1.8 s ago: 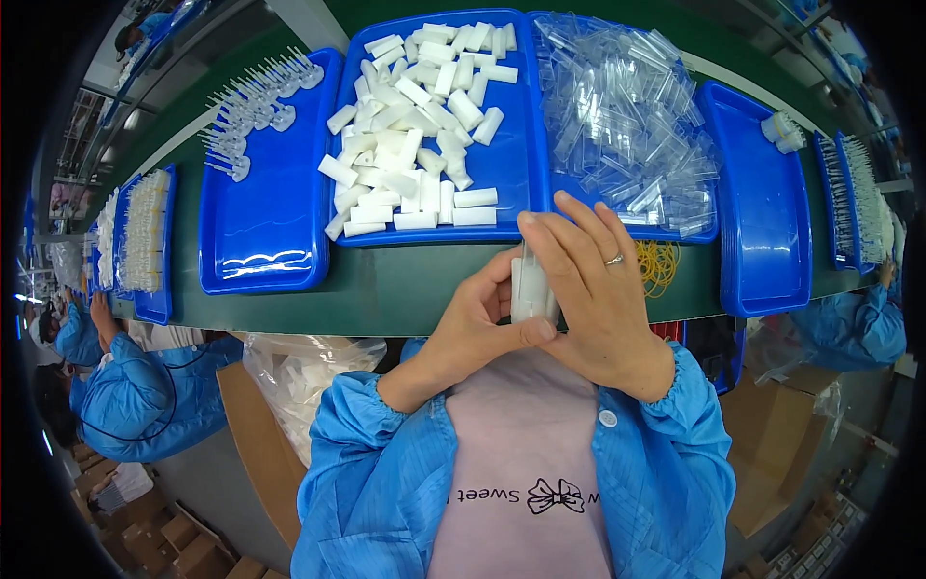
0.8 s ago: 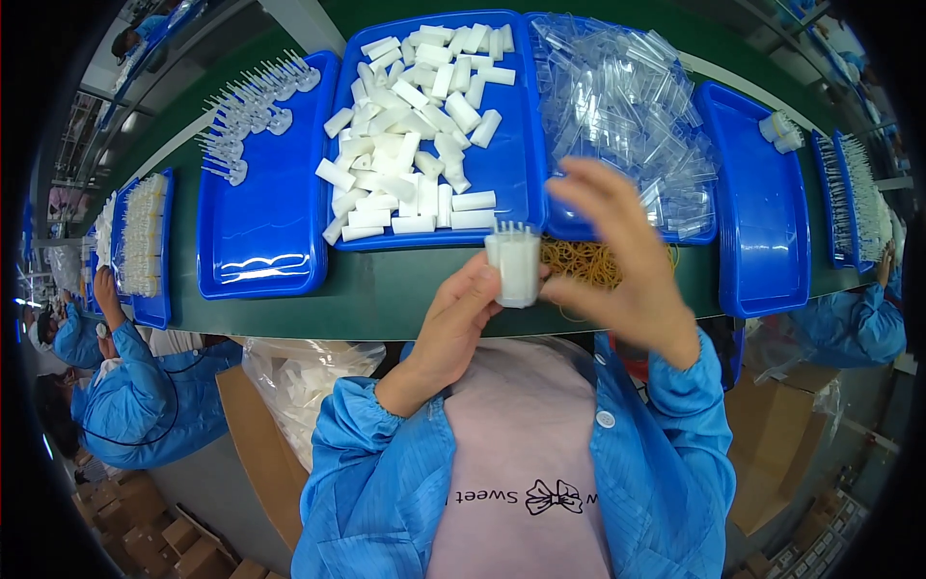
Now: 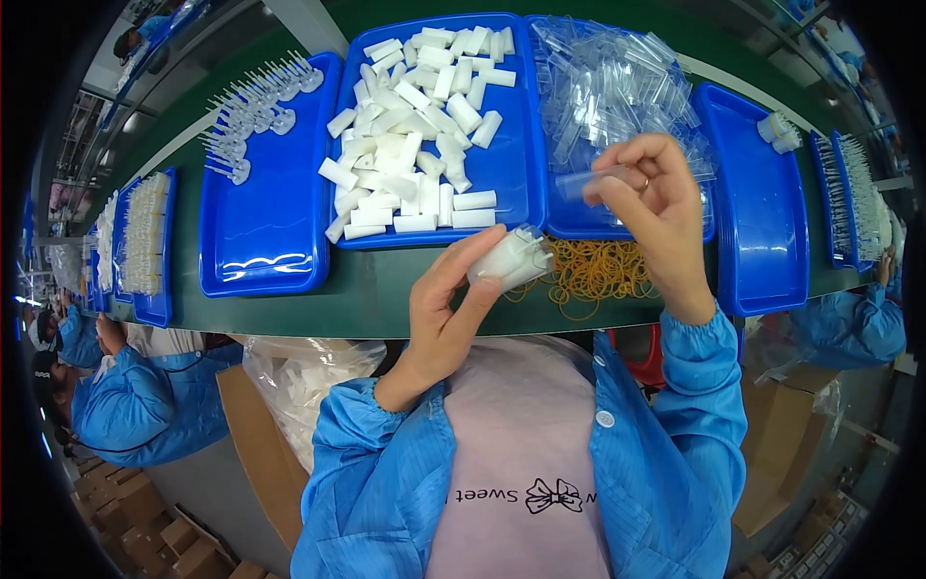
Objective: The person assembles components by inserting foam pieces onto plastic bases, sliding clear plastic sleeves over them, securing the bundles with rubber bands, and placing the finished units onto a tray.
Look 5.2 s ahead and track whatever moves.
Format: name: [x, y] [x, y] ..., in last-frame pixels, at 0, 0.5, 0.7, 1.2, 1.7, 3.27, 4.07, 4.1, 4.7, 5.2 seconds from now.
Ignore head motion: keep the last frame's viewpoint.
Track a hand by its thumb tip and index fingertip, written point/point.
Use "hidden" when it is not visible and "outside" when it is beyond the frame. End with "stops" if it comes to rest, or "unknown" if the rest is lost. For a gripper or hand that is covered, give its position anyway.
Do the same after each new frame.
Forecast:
white foam bundle on plastic base: [511, 261] [513, 275] [511, 275] [516, 278] [527, 289] [527, 300] [441, 279] [456, 286] [541, 246] [463, 256]
clear plastic sleeve: [590, 182] [593, 247] [577, 258] [557, 272] [569, 273] [525, 289] hidden hidden hidden hidden
yellow rubber band: hidden hidden hidden hidden hidden hidden [510, 272] [510, 272] [521, 293] [535, 321]
left hand: [493, 279]/[493, 230] [507, 304]/[488, 247] [509, 307]/[489, 253] [510, 313]/[504, 270] [514, 323]/[516, 282] [530, 265]/[565, 268] [483, 300]/[463, 226] [497, 312]/[482, 236] [551, 285]/[544, 255] [423, 241]/[487, 223]
right hand: [602, 187]/[612, 161] [601, 261]/[618, 210] [583, 274]/[600, 224] [571, 286]/[592, 238] [577, 291]/[590, 242] [517, 342]/[516, 244] [528, 262]/[530, 262] [529, 263]/[531, 264] [516, 303]/[514, 305] [614, 420]/[618, 402]

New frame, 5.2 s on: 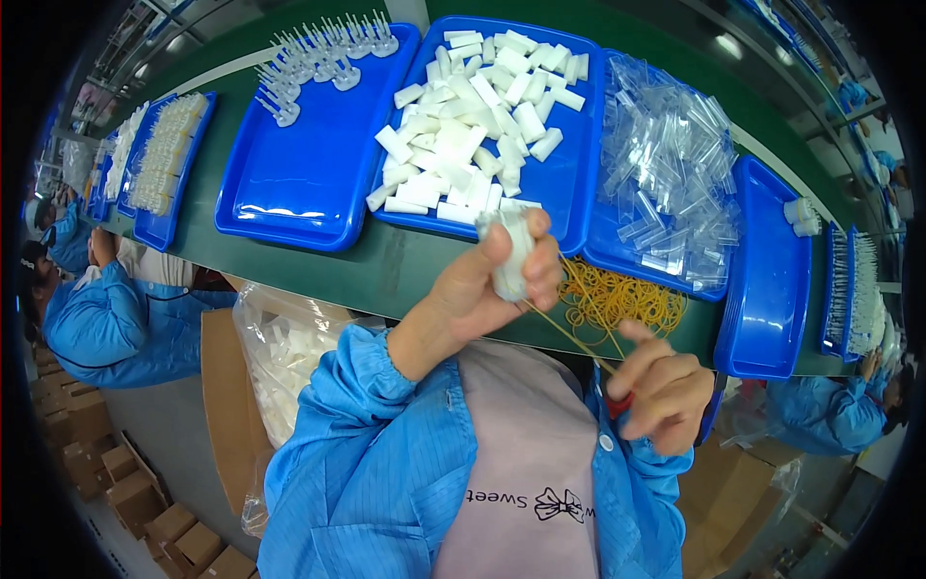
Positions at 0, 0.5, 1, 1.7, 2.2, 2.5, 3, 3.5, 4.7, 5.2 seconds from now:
white foam bundle on plastic base: [511, 256] [535, 303] [666, 299] [790, 206] stops
yellow rubber band: [567, 333] [555, 297] [649, 295] hidden hidden hidden hidden hidden hidden hidden
left hand: [483, 231]/[538, 231] [502, 256]/[570, 228] [496, 254]/[541, 200] [406, 236]/[419, 228] [336, 212]/[352, 210] [321, 216]/[339, 212] [318, 198]/[339, 195] [325, 199]/[346, 201] [350, 191]/[371, 193] [383, 97]/[384, 89]
right hand: [615, 440]/[621, 424] [574, 346]/[577, 257] [652, 321]/[672, 285] [785, 211]/[795, 185] [802, 222]/[821, 218] [793, 222]/[811, 224] [795, 232]/[800, 206] [791, 224]/[794, 198] unknown

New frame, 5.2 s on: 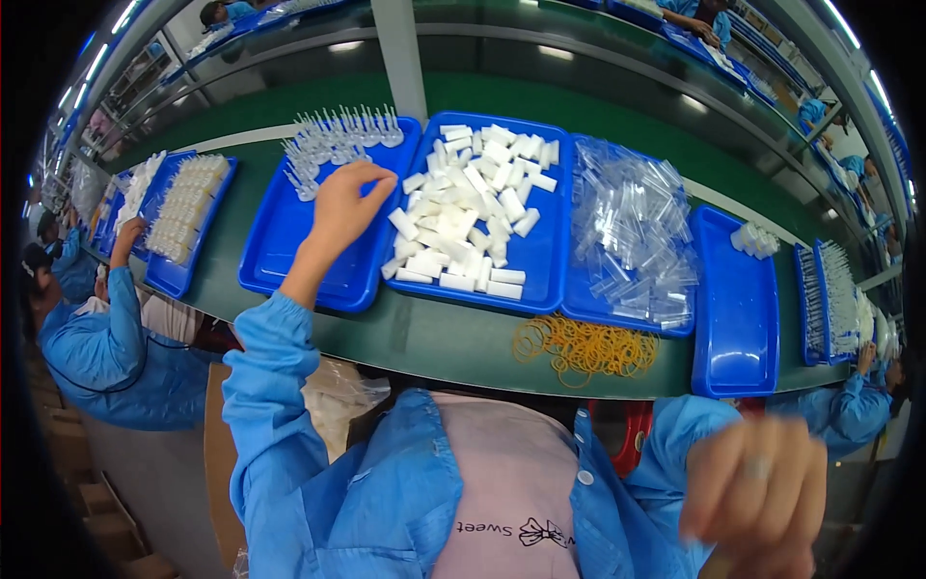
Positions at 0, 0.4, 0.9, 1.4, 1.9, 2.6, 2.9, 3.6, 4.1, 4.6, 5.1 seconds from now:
pronged plastic base: hidden hidden hidden [336, 152] [366, 220] [430, 308] [432, 320] [447, 336] [424, 301] [438, 303] [446, 311]
white foam piece: hidden hidden hidden hidden [411, 245] [498, 224] [490, 259] [471, 322] [444, 279] [460, 285] [471, 294]
white foam piece: hidden hidden hidden hidden hidden hidden hidden hidden hidden [486, 234] [488, 257]
left hand: [390, 185]/[390, 178] [403, 204]/[423, 196] [396, 150]/[401, 135] [350, 170]/[350, 152] [367, 233]/[361, 216] [422, 313]/[425, 294] [422, 325]/[428, 307] [443, 341]/[441, 319] [417, 310]/[414, 288] [428, 304]/[434, 290] [433, 314]/[449, 300]

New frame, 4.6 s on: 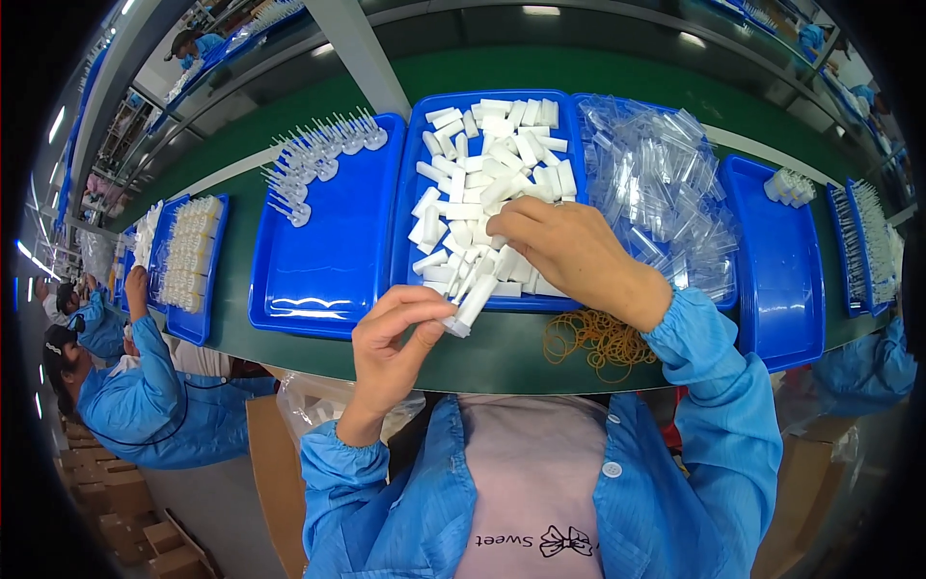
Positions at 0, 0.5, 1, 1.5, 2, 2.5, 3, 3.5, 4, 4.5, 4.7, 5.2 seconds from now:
pronged plastic base: [454, 321] [463, 331] [471, 337] [416, 313] [460, 345] [471, 348] [475, 341] [472, 340] [443, 340] [457, 354] [464, 361] [468, 360]
white foam piece: [476, 297] [489, 308] [511, 326] [446, 296] [486, 328] [498, 334] [508, 325] [502, 322] hidden hidden hidden hidden
white foam piece: [498, 232] [501, 263] [489, 311] [430, 282] [480, 315] [493, 320] hidden hidden hidden hidden hidden hidden
white foam piece: hidden hidden hidden hidden [511, 248] [524, 264] [500, 298] [484, 309] hidden hidden hidden hidden
white foam piece: hidden hidden hidden hidden hidden hidden hidden hidden [483, 252] [490, 260] [487, 273] [489, 319]
left hand: [443, 324]/[447, 308] [450, 335]/[464, 320] [475, 339]/[472, 302] [410, 316]/[409, 293] [447, 344]/[459, 329] [458, 346]/[471, 331] [467, 344]/[455, 292] [464, 346]/[465, 323] [433, 341]/[436, 324] [444, 353]/[450, 336] [450, 359]/[457, 344] [461, 364]/[461, 338]
right hand: [520, 245]/[502, 233] [523, 257]/[499, 244] [509, 301]/[495, 301] [519, 267]/[500, 251] [519, 242]/[513, 246] [523, 240]/[517, 253] [508, 286]/[514, 277] [490, 283]/[489, 271] [501, 250]/[484, 235] [498, 253]/[478, 250] [493, 259]/[470, 247] [493, 297]/[495, 300]

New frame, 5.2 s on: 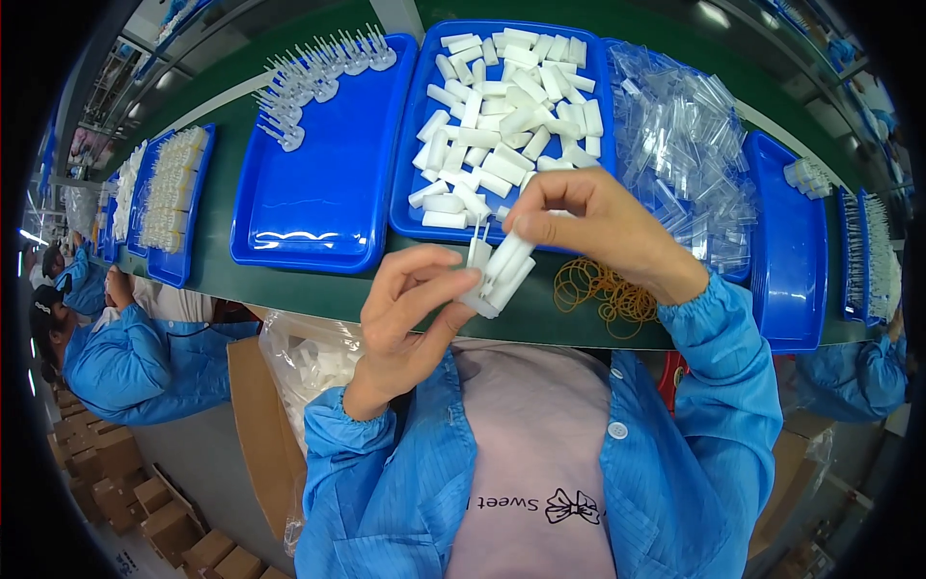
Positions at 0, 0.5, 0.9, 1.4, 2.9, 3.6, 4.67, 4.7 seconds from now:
pronged plastic base: [480, 301] [461, 306] [420, 265] [452, 293] [495, 327] [526, 337] [545, 299] [538, 295]
white foam piece: [509, 256] [472, 280] hidden hidden hidden hidden hidden hidden
white foam piece: hidden hidden [466, 184] [492, 174] [506, 294] hidden hidden hidden
left hand: [470, 305]/[475, 275] [457, 310]/[418, 252] [410, 272]/[405, 250] [438, 294]/[443, 276] [487, 342]/[479, 295] [515, 315]/[526, 274] [531, 324]/[524, 269] [522, 317]/[516, 264]
right hand: [517, 230]/[515, 235] [481, 263]/[485, 272] [483, 194]/[475, 181] [509, 164]/[495, 167] [525, 301]/[523, 298] [530, 325]/[523, 316] [600, 306]/[616, 233] [615, 292]/[629, 230]

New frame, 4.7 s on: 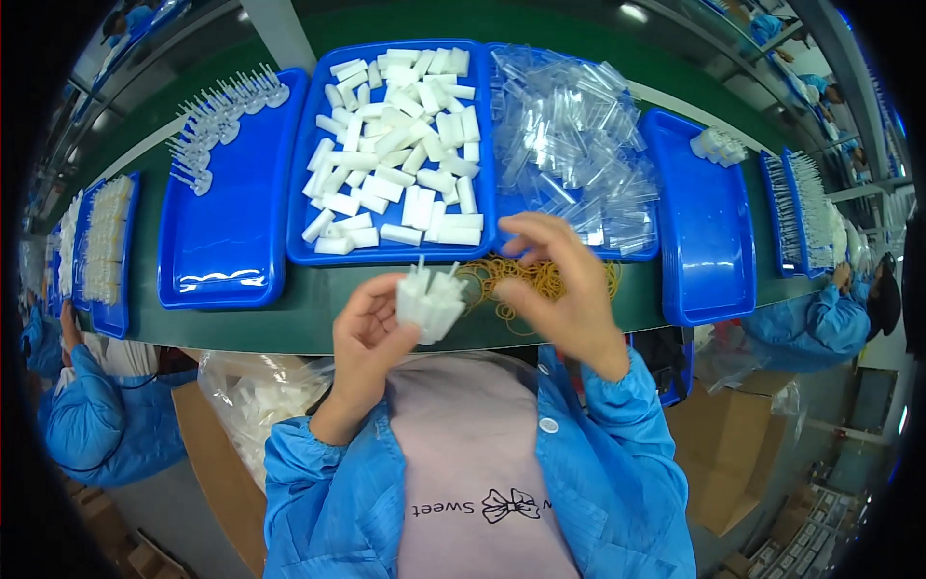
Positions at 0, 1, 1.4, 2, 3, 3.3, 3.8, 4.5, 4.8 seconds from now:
pronged plastic base: [430, 303] [443, 315] [451, 338] [453, 336] [467, 354] [462, 338] [454, 341] [436, 317] [438, 315]
clear plastic sleeve: hidden [506, 293] [492, 334] [508, 330] [511, 328] [504, 329] [485, 341] [493, 319] [483, 313]
left hand: [416, 325]/[406, 275] [412, 332]/[413, 277] [408, 320]/[440, 288] [421, 334]/[447, 311] [441, 366]/[471, 339] [448, 367]/[464, 333] [465, 373]/[463, 328] [449, 345]/[450, 313] [450, 338]/[451, 307]
right hand: [503, 289]/[507, 226] [515, 307]/[509, 271] [513, 346]/[506, 326] [518, 351]/[517, 337] [540, 333]/[551, 326] [531, 324]/[529, 295] [514, 339]/[522, 316] [501, 324]/[512, 294] [499, 318]/[509, 292]

